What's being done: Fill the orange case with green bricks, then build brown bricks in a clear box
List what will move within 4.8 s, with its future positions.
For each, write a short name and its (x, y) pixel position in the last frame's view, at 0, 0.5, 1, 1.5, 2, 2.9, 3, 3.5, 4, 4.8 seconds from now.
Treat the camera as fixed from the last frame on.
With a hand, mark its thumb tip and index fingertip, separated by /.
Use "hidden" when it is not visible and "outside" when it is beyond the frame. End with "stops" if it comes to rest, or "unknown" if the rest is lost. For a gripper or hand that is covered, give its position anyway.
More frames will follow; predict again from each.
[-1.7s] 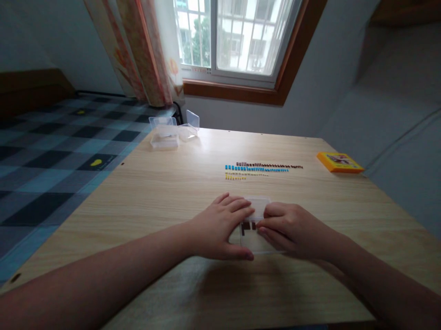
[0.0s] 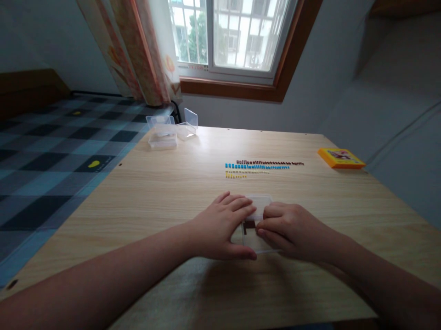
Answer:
small brown brick: (238, 162) (238, 162) (238, 162) (236, 160) (237, 161) (232, 158) (233, 163) (243, 191) (259, 239) (254, 237)
right hand: (260, 231)/(268, 241) (264, 229)/(271, 241) (254, 163)/(251, 165) (235, 160)/(236, 158) (236, 161)/(238, 160) (233, 157)/(232, 158) (234, 155)/(234, 157) (262, 237)/(261, 243) (268, 234)/(260, 242) (258, 236)/(256, 239)

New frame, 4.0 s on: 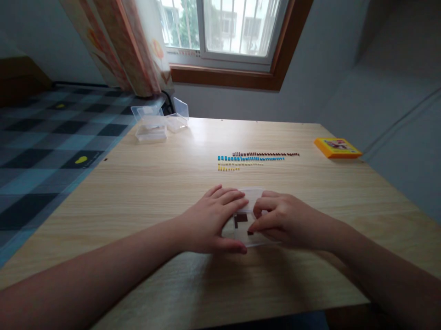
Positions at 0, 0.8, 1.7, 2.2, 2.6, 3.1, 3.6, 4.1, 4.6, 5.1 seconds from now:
small brown brick: (250, 233) (245, 231) (241, 225) stops
right hand: (260, 228)/(252, 236) (249, 231)/(248, 233) (250, 230)/(248, 234) (249, 229)/(249, 235) (249, 229)/(251, 236) (250, 233)/(249, 238) (249, 234)/(248, 239) (249, 163)/(245, 165) (234, 153)/(234, 156) (233, 152)/(233, 152)

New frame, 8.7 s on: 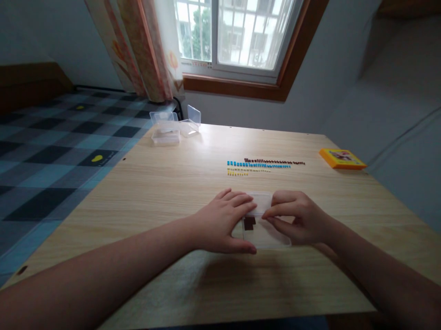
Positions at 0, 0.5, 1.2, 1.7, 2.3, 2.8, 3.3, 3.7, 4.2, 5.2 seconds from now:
right hand: (269, 220)/(264, 225) (273, 205)/(265, 207) (262, 157)/(259, 157) (258, 146)/(256, 147) (257, 154)/(256, 155) (254, 161)/(253, 159) (263, 152)/(261, 153) (266, 153)/(263, 153) (259, 160)/(258, 156) (266, 147)/(264, 147)

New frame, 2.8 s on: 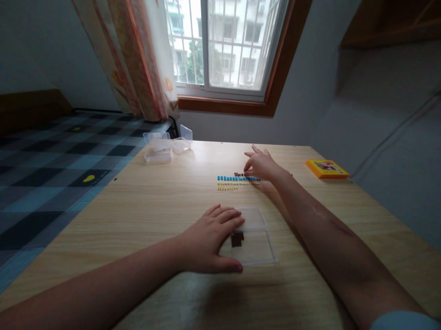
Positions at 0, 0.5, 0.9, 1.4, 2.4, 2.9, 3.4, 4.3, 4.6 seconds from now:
thin brown brick: hidden hidden hidden (250, 174) hidden hidden (254, 249) (251, 249) (249, 247)
thin brown brick: hidden hidden hidden (252, 174) hidden hidden (256, 247) stops
right hand: (245, 175)/(244, 174) (253, 167)/(251, 167) (257, 167)/(254, 167) (250, 174)/(249, 171) (255, 162)/(253, 162) (261, 248)/(260, 257) (263, 247)/(260, 253) (260, 257)/(256, 260) (258, 257)/(253, 257)

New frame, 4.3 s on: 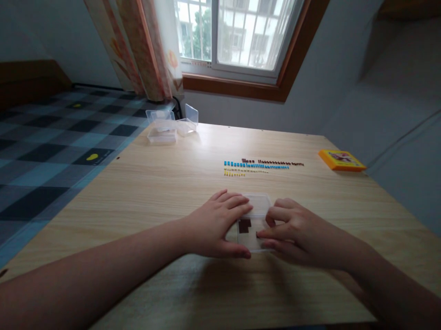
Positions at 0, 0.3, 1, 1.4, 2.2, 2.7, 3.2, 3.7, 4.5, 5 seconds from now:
thin brown brick: (257, 235) (255, 233) (250, 230) (249, 230) (250, 230) (250, 230) (250, 230) hidden hidden hidden
thin brown brick: (261, 233) (261, 233) (261, 233) (261, 233) (261, 233) (260, 233) (260, 234) (253, 231) stops
right hand: (267, 244)/(262, 246) (265, 243)/(258, 242) (261, 242)/(254, 240) (261, 239)/(255, 240) (266, 231)/(261, 235) (262, 231)/(263, 238) (269, 237)/(262, 244) (260, 236)/(257, 239) (260, 234)/(259, 240) (258, 233)/(261, 241)

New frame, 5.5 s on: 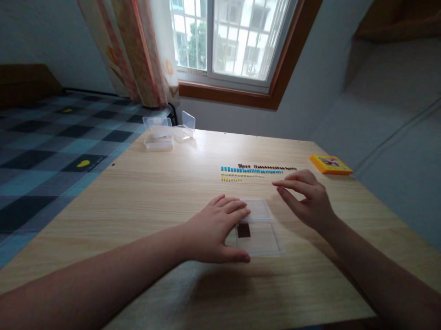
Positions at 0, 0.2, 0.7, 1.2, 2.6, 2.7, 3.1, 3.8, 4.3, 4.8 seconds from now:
thin brown brick: hidden hidden (240, 166) (239, 166) (255, 231) (256, 231) (253, 227) stops
right hand: (282, 188)/(273, 186) (272, 173)/(263, 167) (243, 162)/(242, 161) (239, 164)/(236, 165) (259, 228)/(261, 234) (264, 229)/(262, 235) (259, 230)/(253, 236) (259, 232)/(255, 239) (273, 200)/(268, 202) (245, 161)/(242, 162)

